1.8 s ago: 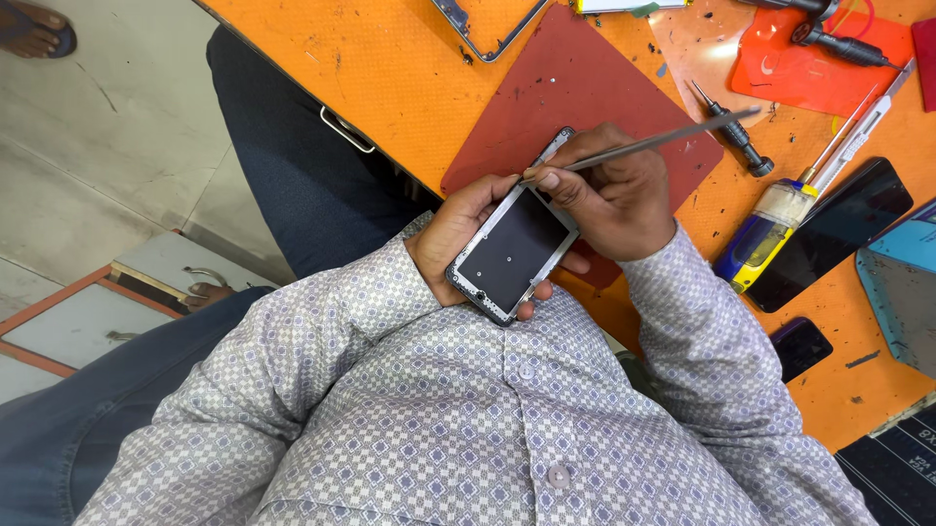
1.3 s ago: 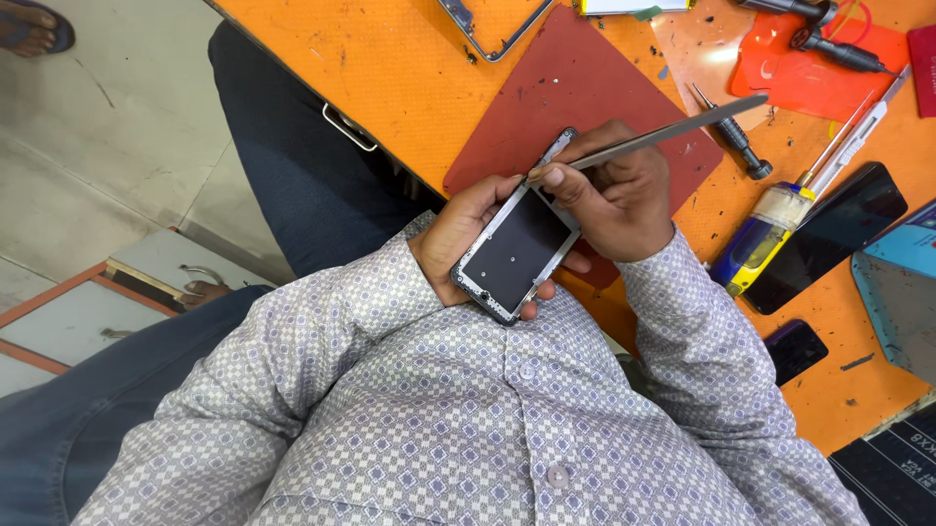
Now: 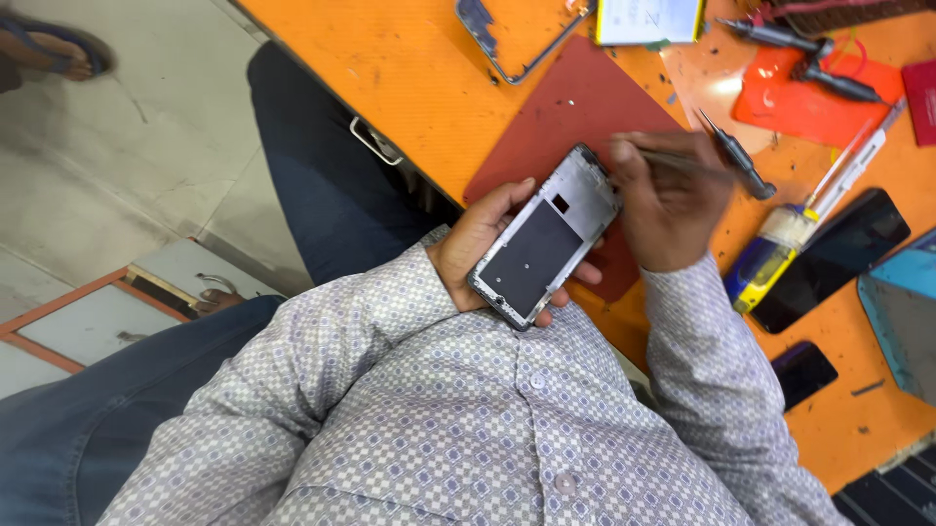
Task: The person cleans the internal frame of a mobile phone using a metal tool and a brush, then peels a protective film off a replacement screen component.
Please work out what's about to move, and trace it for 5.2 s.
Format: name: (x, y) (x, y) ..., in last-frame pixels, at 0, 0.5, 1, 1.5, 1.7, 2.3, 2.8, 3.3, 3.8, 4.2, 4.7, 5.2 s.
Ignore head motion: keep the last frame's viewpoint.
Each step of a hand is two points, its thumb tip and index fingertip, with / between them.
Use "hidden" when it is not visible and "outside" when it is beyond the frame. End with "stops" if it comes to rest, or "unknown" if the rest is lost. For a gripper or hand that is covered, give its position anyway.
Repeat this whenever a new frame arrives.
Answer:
long metal tweezers: (676, 162) (681, 267) (616, 263) (624, 262) (623, 263) (620, 261) (628, 261) (642, 242) (679, 152) (684, 151) (678, 162) (696, 111)
right hand: (623, 143)/(636, 138) (633, 216)/(644, 213) (570, 226)/(594, 234) (575, 231)/(597, 240) (574, 230)/(601, 240) (575, 223)/(598, 236) (577, 219)/(599, 229) (577, 221)/(599, 217) (586, 168)/(607, 163) (586, 166)/(608, 161) (585, 176)/(604, 169) (595, 130)/(629, 130)

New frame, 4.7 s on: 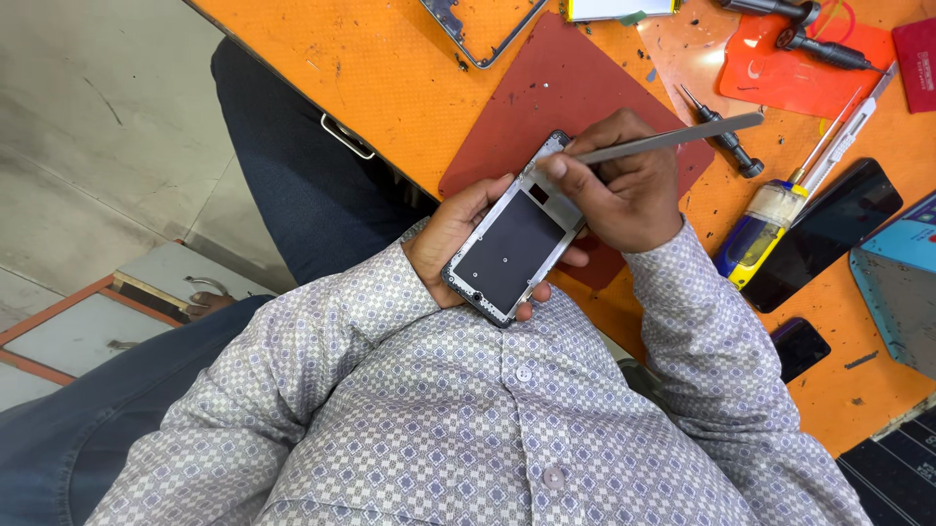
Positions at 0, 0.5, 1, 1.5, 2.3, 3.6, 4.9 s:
phone internal frame: (525, 229) (522, 229) (525, 226) (524, 226) (521, 228) (551, 229) (518, 201)
long metal tweezers: (652, 143) (670, 89) (635, 63) (630, 63) (676, 89) (726, 78) (691, 130)
left hand: (502, 171)/(574, 220) (502, 175)/(574, 214) (502, 170)/(575, 211) (501, 170)/(573, 210) (499, 171)/(570, 216) (534, 174)/(591, 225) (575, 264)/(566, 131)
right hand: (558, 163)/(578, 154) (568, 114)/(603, 112) (561, 110)/(592, 102) (564, 96)/(591, 87) (588, 111)/(612, 112) (660, 176)/(707, 130) (621, 218)/(615, 200)

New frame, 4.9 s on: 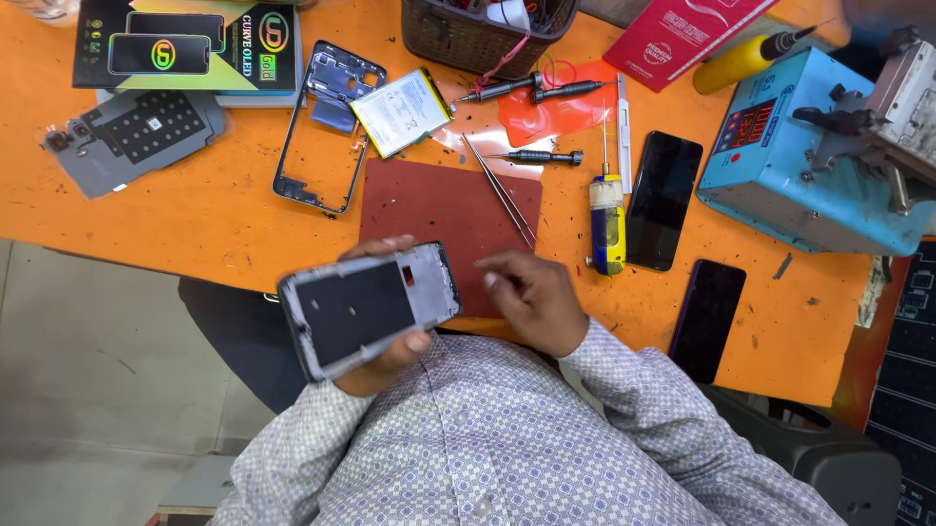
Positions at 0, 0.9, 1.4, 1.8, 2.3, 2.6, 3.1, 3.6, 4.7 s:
phone internal frame: (370, 308) (402, 272) (412, 262) (410, 266) (397, 274) (253, 269) (181, 212) (192, 203) (251, 216)
pink and white toothbrush: hidden outside outside (825, 40) outside outside hidden hidden (298, 20)
left hand: (431, 335)/(389, 247) (453, 295)/(414, 223) (461, 295)/(422, 222) (459, 292)/(420, 221) (448, 303)/(409, 232) (300, 274)/(249, 213) (225, 206)/(149, 165) (227, 200)/(170, 150) (276, 216)/(242, 164)
right hand: (494, 280)/(485, 268) outside (833, 13)/outside (718, 109)/(724, 83) outside outside outside outside outside

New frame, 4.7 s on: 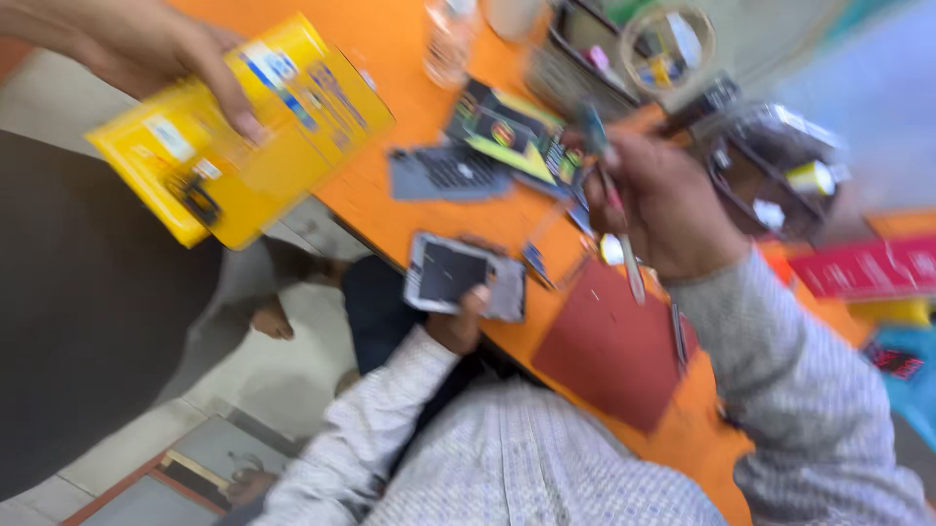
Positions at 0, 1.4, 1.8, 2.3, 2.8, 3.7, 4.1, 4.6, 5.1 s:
phone internal frame: (465, 278) (586, 366) (589, 384) (590, 398) (587, 399) (611, 356) (595, 334) (609, 340) (588, 331)
pink and white toothbrush: (613, 197) (663, 439) (654, 406) (659, 415) (655, 413) (644, 430) (613, 437) (616, 400) (602, 438)
left hand: (486, 288)/(478, 240) (603, 381)/(606, 369) (622, 404)/(611, 352) (626, 417)/(606, 362) (629, 415)/(606, 362) (566, 318)/(649, 323) (556, 310)/(630, 302) (560, 315)/(630, 304) (544, 305)/(626, 307)
right hand: (614, 153)/(587, 156) (653, 429)/(645, 408) (648, 402)/(646, 376) (643, 408)/(647, 375) (640, 402)/(643, 370) (641, 445)/(642, 408) (610, 451)/(605, 413) (623, 421)/(623, 387) (616, 464)/(602, 431)

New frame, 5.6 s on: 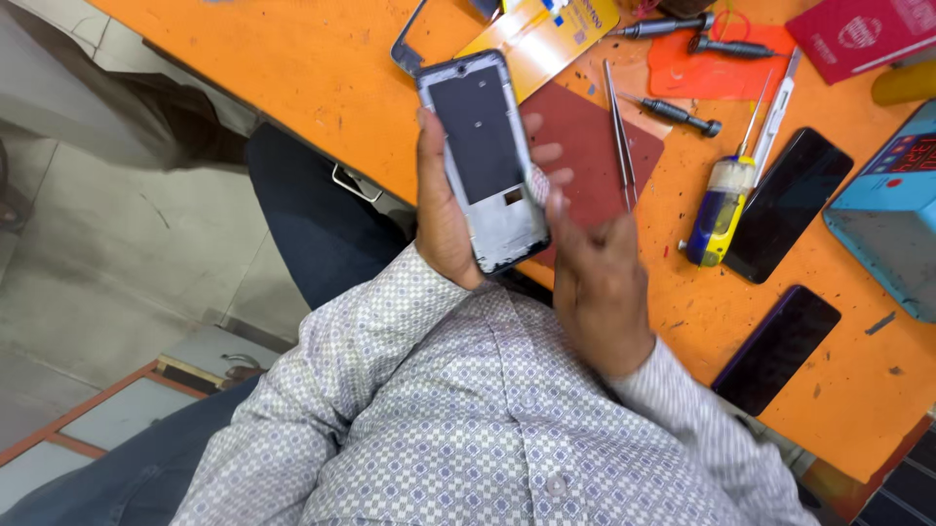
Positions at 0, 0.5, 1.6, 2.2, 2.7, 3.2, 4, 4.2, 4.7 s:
phone internal frame: (483, 162) (513, 257) (515, 257) (509, 256) stops
pink and white toothbrush: (556, 216) (615, 196) (586, 236) (586, 198) (541, 157) (541, 171) (560, 179) (586, 184) (513, 225)
left hand: (414, 124)/(521, 110) (491, 188)/(562, 242) (488, 192)/(557, 238) (483, 191)/(557, 233) (476, 199)/(551, 233) (477, 200)/(552, 232) (475, 199)/(549, 231) (475, 198)/(548, 228) (460, 192)/(537, 219)
right hand: (569, 250)/(553, 202) (611, 214)/(607, 178) (597, 262)/(575, 226) (599, 221)/(580, 190) (559, 179)/(531, 154) (567, 189)/(533, 174) (587, 190)/(553, 183) (617, 197)/(583, 185) (539, 257)/(506, 216)

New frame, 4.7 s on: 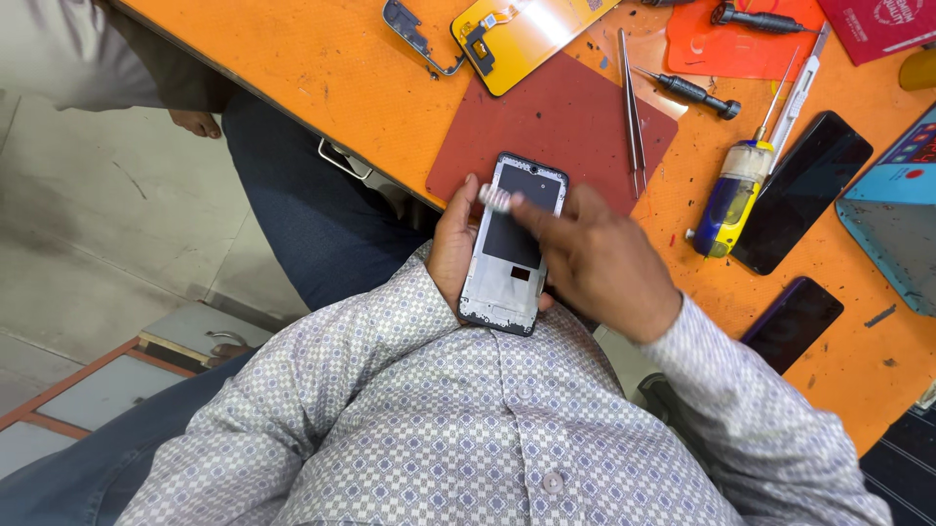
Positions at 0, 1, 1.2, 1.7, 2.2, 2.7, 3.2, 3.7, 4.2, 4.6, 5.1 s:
long metal tweezers: (632, 113) (632, 113) (644, 110) (739, 166) (700, 218) (638, 270) (684, 246) (684, 231) (683, 226) (677, 227) (673, 234)
pink and white toothbrush: (524, 213) (720, 157) (722, 166) stops
left hand: (466, 176)/(546, 205) (501, 188)/(576, 230) (507, 190)/(573, 229) (504, 193)/(569, 229) (505, 195)/(567, 229) (504, 197)/(565, 233) stops
right hand: (549, 246)/(515, 203) (667, 138)/(683, 125) (653, 149)/(670, 152) (670, 171)/(664, 166) (646, 200)/(640, 192) (616, 236)/(609, 203) (627, 214)/(643, 196) (613, 199)/(633, 190) (612, 200)/(629, 197) (605, 205)/(621, 198) (599, 213)/(615, 202)

